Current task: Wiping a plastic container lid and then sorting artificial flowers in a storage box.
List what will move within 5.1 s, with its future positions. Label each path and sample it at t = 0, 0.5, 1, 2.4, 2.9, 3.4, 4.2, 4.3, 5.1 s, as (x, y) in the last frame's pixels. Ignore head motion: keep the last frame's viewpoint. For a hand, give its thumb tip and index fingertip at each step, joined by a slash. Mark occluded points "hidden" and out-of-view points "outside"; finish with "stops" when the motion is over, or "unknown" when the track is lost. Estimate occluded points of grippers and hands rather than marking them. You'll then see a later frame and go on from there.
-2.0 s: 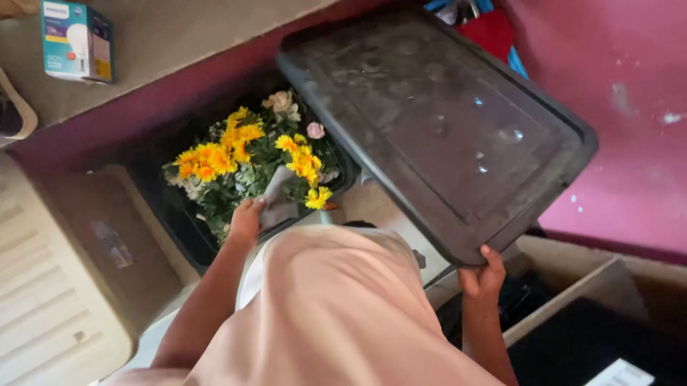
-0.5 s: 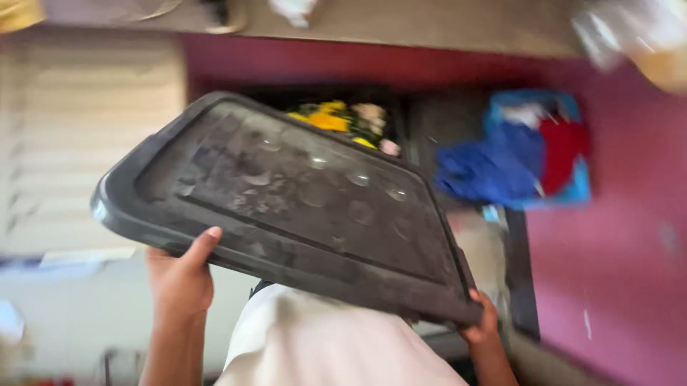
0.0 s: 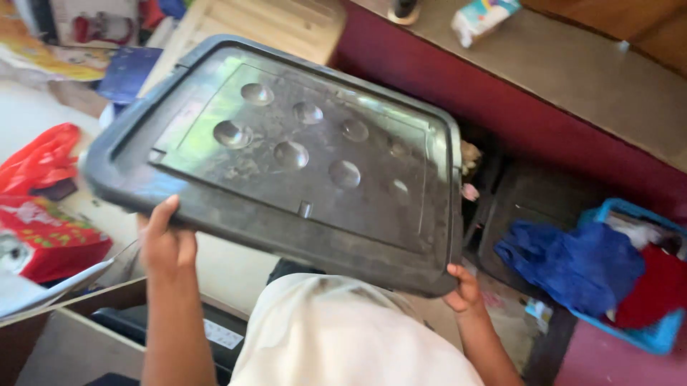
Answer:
dark gray plastic container lid: (295, 155) (278, 122) (290, 122) (264, 100) (271, 87) (282, 100) (285, 95) stops
gray wiping cloth: hidden hidden hidden (321, 182) (302, 132) (342, 104) (361, 80) (365, 81) (355, 77)
left hand: (174, 195)/(152, 190) (148, 156)/(152, 159) (175, 174)/(187, 171) (287, 151)/(287, 148) (144, 121)/(111, 111) (138, 116)/(141, 125) (170, 142)/(124, 136) stops
right hand: (449, 265)/(436, 252) (404, 217)/(392, 216) (393, 211)/(379, 210) (370, 195)/(370, 196) (358, 178)/(382, 164) (311, 123)/(322, 101) (338, 92)/(356, 85) (325, 94)/(351, 80) (313, 92)/(337, 80)

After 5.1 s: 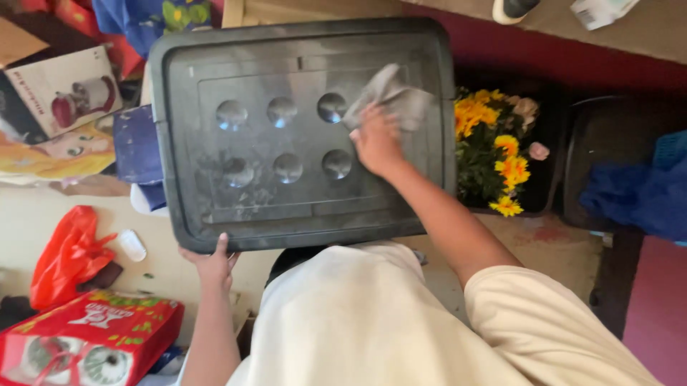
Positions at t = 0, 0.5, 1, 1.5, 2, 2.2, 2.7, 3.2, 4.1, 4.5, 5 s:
dark gray plastic container lid: (306, 135) (307, 141) (307, 141) (304, 140) (312, 139) (302, 140) (299, 135) (280, 129) (287, 129) stops
gray wiping cloth: (389, 103) (324, 185) (360, 147) (389, 162) (361, 171) (348, 176) (401, 182) (358, 186) (418, 206) (367, 208) (282, 217)
left hand: (223, 234)/(177, 250) (219, 233)/(175, 245) (220, 239)/(175, 252) (221, 239)/(174, 254) (225, 239)/(179, 254) (207, 241)/(165, 257) (161, 208)/(171, 210) (156, 202)/(168, 207) (162, 204)/(171, 209) stops
right hand: (351, 134)/(369, 112) (327, 220)/(319, 192) (353, 183)/(353, 167) (363, 201)/(373, 171) (345, 220)/(345, 189) (339, 221)/(333, 192) (365, 210)/(386, 189) (334, 217)/(349, 194) (371, 226)/(397, 220) (351, 234)/(356, 222) (272, 248)/(271, 231)

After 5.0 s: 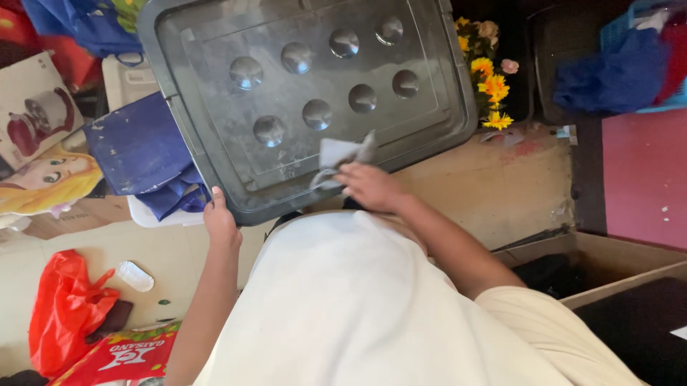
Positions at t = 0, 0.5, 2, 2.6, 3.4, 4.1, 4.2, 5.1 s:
dark gray plastic container lid: (316, 86) (320, 85) (293, 96) (300, 96) (301, 88) (300, 90) (303, 90) (290, 108)
gray wiping cloth: (342, 160) (370, 159) (439, 42) (433, 7) (445, 44) (446, 70) (447, 83) (427, 115)
left hand: (212, 187)/(222, 195) (215, 184)/(223, 192) (289, 202)/(268, 227) (317, 196)/(285, 214) (315, 188)/(282, 206) (314, 192)/(281, 209) (314, 191)/(282, 209) (343, 198)/(324, 214)
right hand: (344, 189)/(337, 174) (354, 198)/(355, 172) (434, 74)/(431, 53) (427, 43)/(424, 22) (444, 68)/(440, 49) (444, 86)/(452, 57) (449, 99)/(454, 71) (436, 130)/(426, 118)

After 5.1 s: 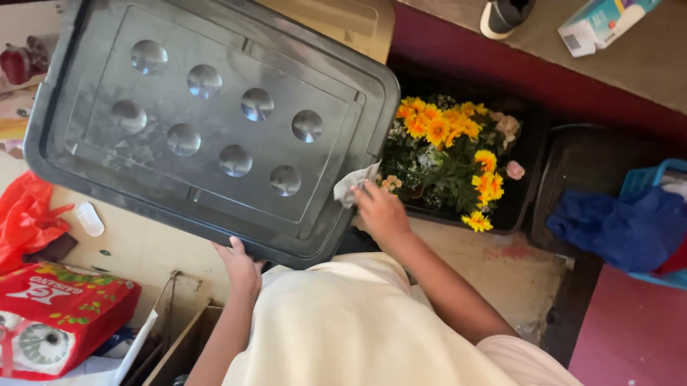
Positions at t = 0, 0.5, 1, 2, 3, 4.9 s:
dark gray plastic container lid: (213, 123) (208, 124) (212, 127) (223, 196) (315, 74) (244, 149)
gray wiping cloth: (355, 184) (437, 120) (364, 153) (357, 212) (44, 22) (421, 170)
left hand: (230, 233)/(208, 241) (187, 228)/(165, 229) (173, 234)/(178, 235) (77, 286)/outside (58, 24)/(62, 25) unknown
right hand: (360, 203)/(352, 187) (455, 117)/(447, 120) (357, 189)/(352, 176) (364, 231)/(356, 212) (432, 248)/(441, 232) (433, 188)/(434, 182)

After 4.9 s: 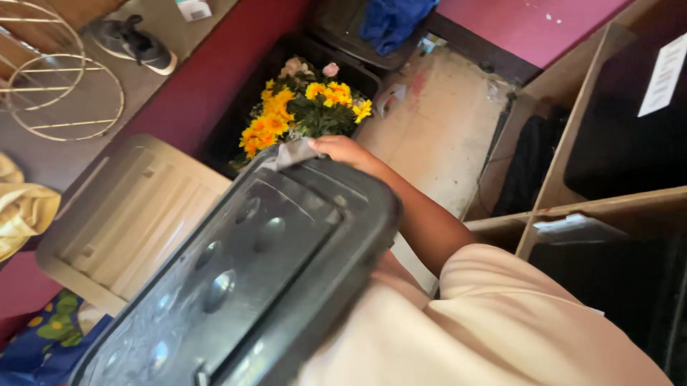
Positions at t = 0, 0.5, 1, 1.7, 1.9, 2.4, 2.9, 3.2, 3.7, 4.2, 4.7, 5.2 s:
dark gray plastic container lid: (231, 295) (199, 251) (206, 273) (204, 255) (195, 250) (200, 252) (205, 243) (207, 245) (210, 242) (213, 241) (219, 241) (219, 239)
gray wiping cloth: (294, 154) (284, 124) (273, 131) (271, 226) (249, 254) (245, 159) (270, 150) (292, 183) (213, 121) (221, 141) (228, 157) (220, 187)
right hand: (309, 148)/(309, 147) (305, 129)/(305, 129) (289, 134)/(289, 137) (286, 279)/(276, 262) (283, 285)/(267, 277) (272, 188)/(258, 168) (296, 177)/(284, 170) (334, 199)/(313, 198) (236, 153)/(218, 135) (247, 160)/(228, 149) (263, 180)/(247, 176) (262, 195)/(246, 188)

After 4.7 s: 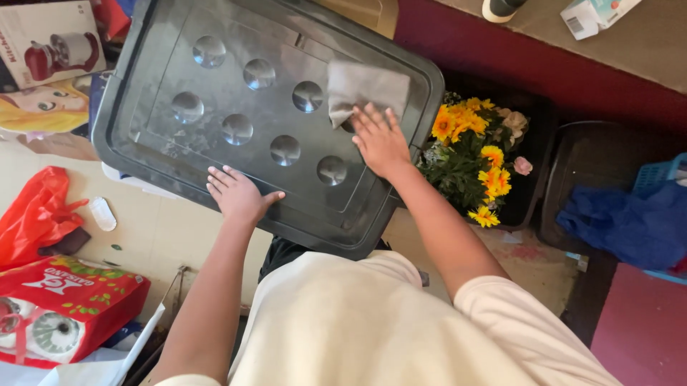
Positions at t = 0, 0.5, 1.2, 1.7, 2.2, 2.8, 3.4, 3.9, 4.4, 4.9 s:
gray wiping cloth: (366, 92) (324, 98) (319, 62) (395, 40) (326, 5) (369, 30) (412, 132) (434, 70) (393, 160) (366, 214)
right hand: (348, 142)/(350, 120) (328, 150)/(332, 127) (299, 129)/(305, 96) (396, 81)/(395, 67) (321, 47)/(325, 24) (357, 75)/(365, 61) (392, 171)/(400, 164) (420, 113)/(430, 105) (382, 195)/(390, 196) (347, 250)/(357, 241)

